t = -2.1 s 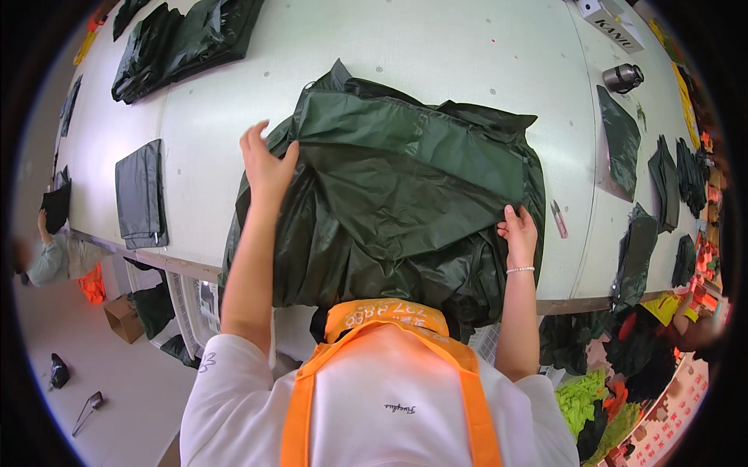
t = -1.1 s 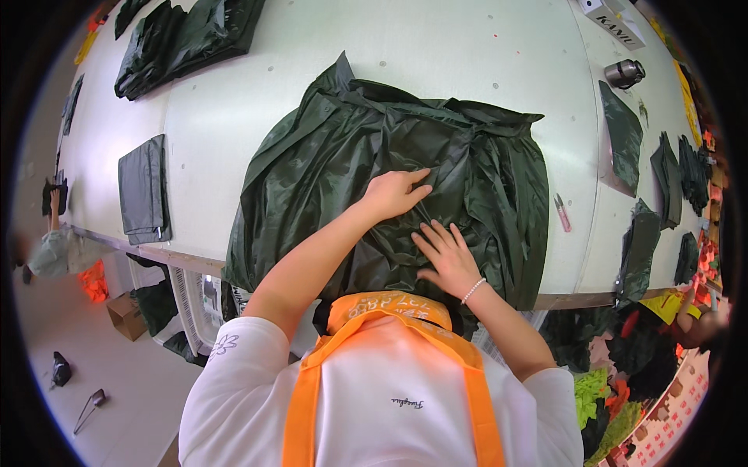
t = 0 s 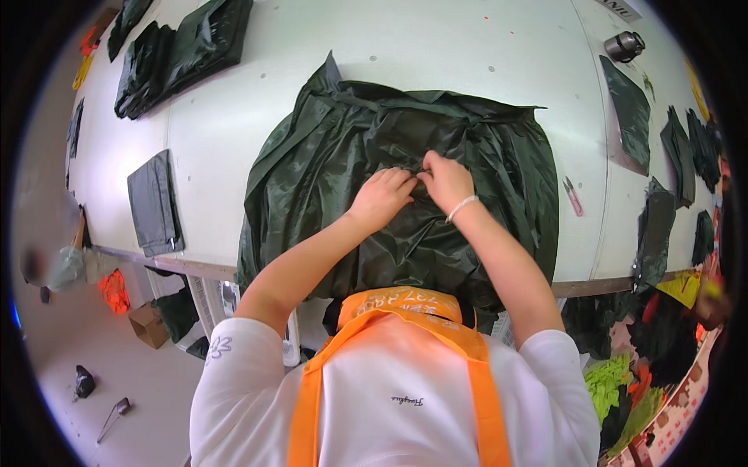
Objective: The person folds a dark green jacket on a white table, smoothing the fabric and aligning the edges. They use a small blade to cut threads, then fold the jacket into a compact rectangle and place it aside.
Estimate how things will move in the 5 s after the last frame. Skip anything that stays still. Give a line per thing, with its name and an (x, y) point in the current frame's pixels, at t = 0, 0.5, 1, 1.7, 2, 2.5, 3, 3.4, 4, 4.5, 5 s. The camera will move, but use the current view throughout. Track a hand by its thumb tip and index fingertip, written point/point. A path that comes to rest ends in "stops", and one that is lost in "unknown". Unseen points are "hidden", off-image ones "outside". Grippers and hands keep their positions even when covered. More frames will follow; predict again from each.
dark green jacket: (401, 201) (408, 197) (407, 197) (408, 192) (406, 191) (409, 187) (417, 182) (409, 179) (420, 186) (425, 179) (429, 180)
left hand: (409, 198)/(416, 183) (408, 178)/(418, 163) (409, 153)/(413, 140) (411, 148)/(418, 137) (412, 147)/(417, 137) (408, 100)/(411, 91) (392, 75)/(398, 69) (429, 114)/(436, 92) (479, 116)/(476, 98) (477, 95)/(471, 96) (384, 74)/(377, 74)
right hand: (422, 177)/(427, 169) (420, 171)/(424, 170) (421, 148)/(424, 147) (463, 120)/(463, 115) (440, 104)/(434, 103) (432, 124)/(429, 114) (433, 103)/(434, 103) (443, 91)/(453, 90) (488, 103)/(491, 97) (484, 104)/(489, 97) (507, 109)/(513, 111)

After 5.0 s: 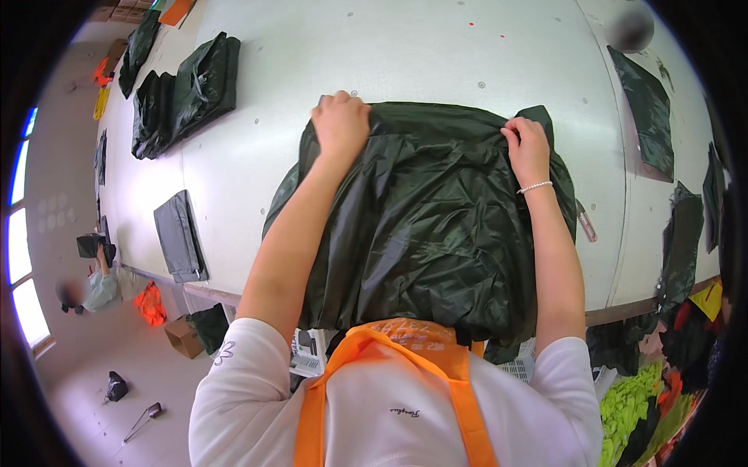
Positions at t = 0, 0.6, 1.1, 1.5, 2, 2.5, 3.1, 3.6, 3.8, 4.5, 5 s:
dark green jacket: (423, 216) (408, 214) (402, 214) (390, 218) (377, 220) (363, 231) (360, 232) (358, 233) (358, 232) (359, 229) (346, 232)
pink thread snips: (586, 222) (588, 224) (451, 125) (383, 121) (373, 122) (322, 149) (320, 148) (301, 159) (300, 159) (317, 135) (290, 144)
left hand: (367, 108)/(362, 108) (371, 138)/(360, 127) (376, 118)/(375, 117) (378, 118)/(377, 119) (328, 155)/(312, 143) (320, 154)/(326, 151) (320, 153)/(319, 147) (317, 149)/(318, 147) (317, 149)/(318, 148) (308, 143)/(301, 139) (297, 139)/(306, 133)
right hand: (505, 128)/(511, 129) (588, 225)/(593, 213) (467, 133)/(472, 120) (404, 123)/(408, 115) (395, 125)/(401, 115) (328, 153)/(337, 150) (333, 150)/(338, 150) (329, 152)/(338, 141) (329, 154)/(337, 145) (337, 124)/(349, 120) (319, 138)/(322, 124)

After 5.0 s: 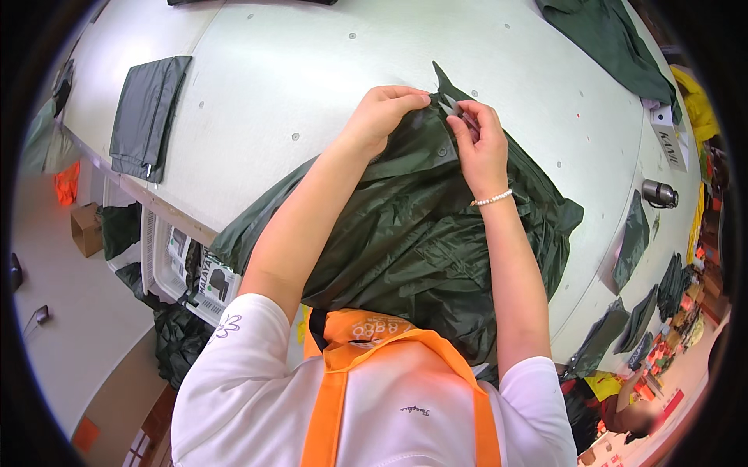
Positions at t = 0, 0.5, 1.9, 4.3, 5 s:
dark green jacket: (411, 222) (411, 223) (416, 229) (509, 259) (458, 235)
pink thread snips: (460, 116) (458, 113) (476, 114) (572, 240) (585, 313)
left hand: (423, 98)/(429, 98) (430, 97)/(435, 94) (443, 110)/(442, 102) (560, 213)/(556, 213) (522, 259)/(512, 246)
right hand: (450, 117)/(459, 108) (448, 114)/(457, 105) (465, 113)/(474, 106) (566, 240)/(567, 237) (505, 291)/(514, 276)

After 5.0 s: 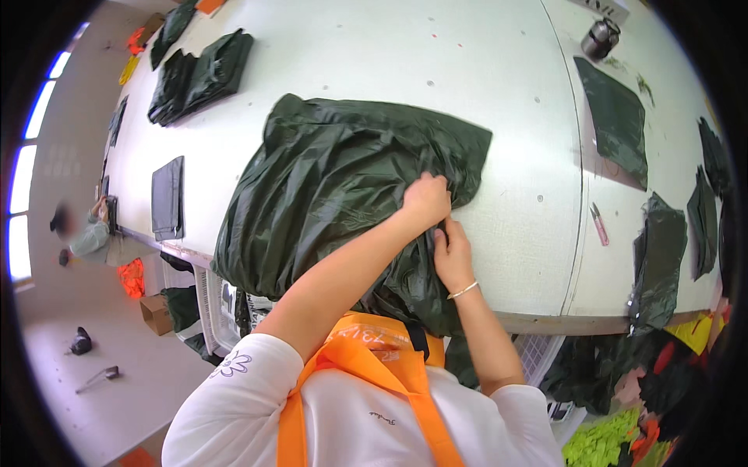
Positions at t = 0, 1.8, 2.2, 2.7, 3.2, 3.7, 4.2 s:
dark green jacket: (351, 193) (261, 242) (344, 194) (331, 157) (337, 188) (363, 193) (350, 189)
pink thread snips: (600, 224) (600, 224) (600, 224) (600, 224) (600, 224) (609, 216) (522, 254)

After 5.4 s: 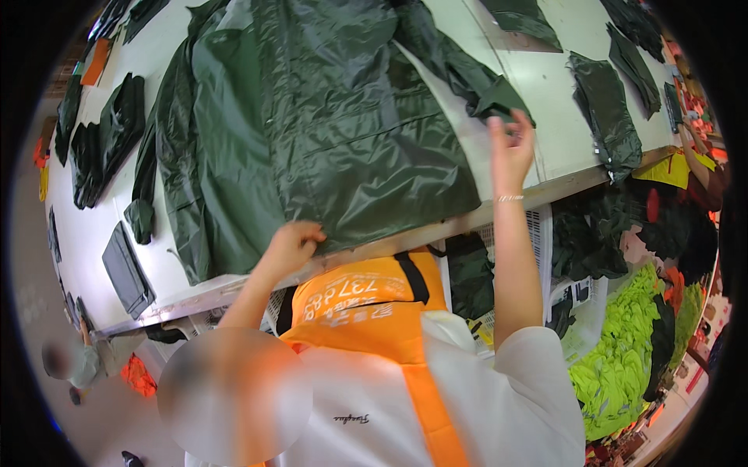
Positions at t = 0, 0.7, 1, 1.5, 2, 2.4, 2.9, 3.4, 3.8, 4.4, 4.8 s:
dark green jacket: (316, 117) (305, 116) (307, 114) (315, 109) stops
pink thread snips: (512, 134) (490, 133) (463, 110) (478, 116) (462, 93) (463, 71) (460, 87) (457, 88) (459, 90) (482, 107) (578, 79)
left hand: (308, 243)/(319, 238) (387, 131)/(394, 130) (393, 140)/(377, 107) (424, 123)/(423, 123) (439, 118)/(422, 113) (434, 95)/(431, 96) (423, 82)/(426, 82) (417, 80)/(425, 83) (422, 80)/(431, 84) (437, 102)/(438, 99) (343, 273)/(319, 254)
right hand: (494, 119)/(510, 115) (458, 128)/(458, 113) (436, 118)/(429, 118) (446, 125)/(443, 107) (439, 103)/(440, 102) (455, 87)/(453, 87) (448, 96)/(451, 92) (443, 96)/(446, 92) (443, 98)/(445, 94) (461, 109)/(456, 99) (565, 67)/(556, 71)

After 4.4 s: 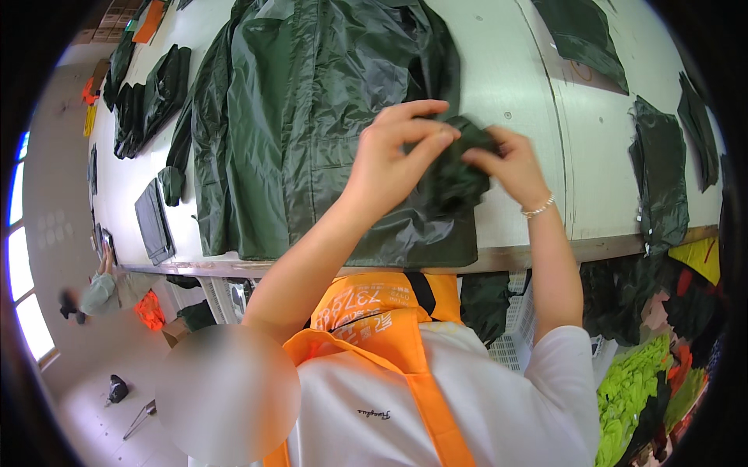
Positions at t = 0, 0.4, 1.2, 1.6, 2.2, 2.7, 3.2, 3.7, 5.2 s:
dark green jacket: (321, 123) (326, 124) (339, 112) (337, 121) (338, 127) (339, 109) (338, 102) (338, 102) (334, 132)
pink thread snips: (503, 149) (631, 133) (390, 239) (503, 194) (588, 230) (548, 118) (518, 85) (502, 80) (556, 250)
left hand: (439, 142)/(444, 137) (330, 287)/(313, 263) (347, 112)/(336, 122) (332, 162)/(335, 141) (442, 121)/(446, 84) (512, 108)/(506, 101) (482, 72)/(483, 77) (482, 85)/(483, 92) (499, 230)/(512, 214)
right hand: (479, 146)/(480, 131) (619, 114)/(610, 115) (386, 241)/(396, 232) (470, 181)/(482, 187) (606, 220)/(600, 206) (534, 106)/(535, 118) (514, 92)/(525, 82) (507, 91)/(510, 88) (539, 230)/(556, 236)

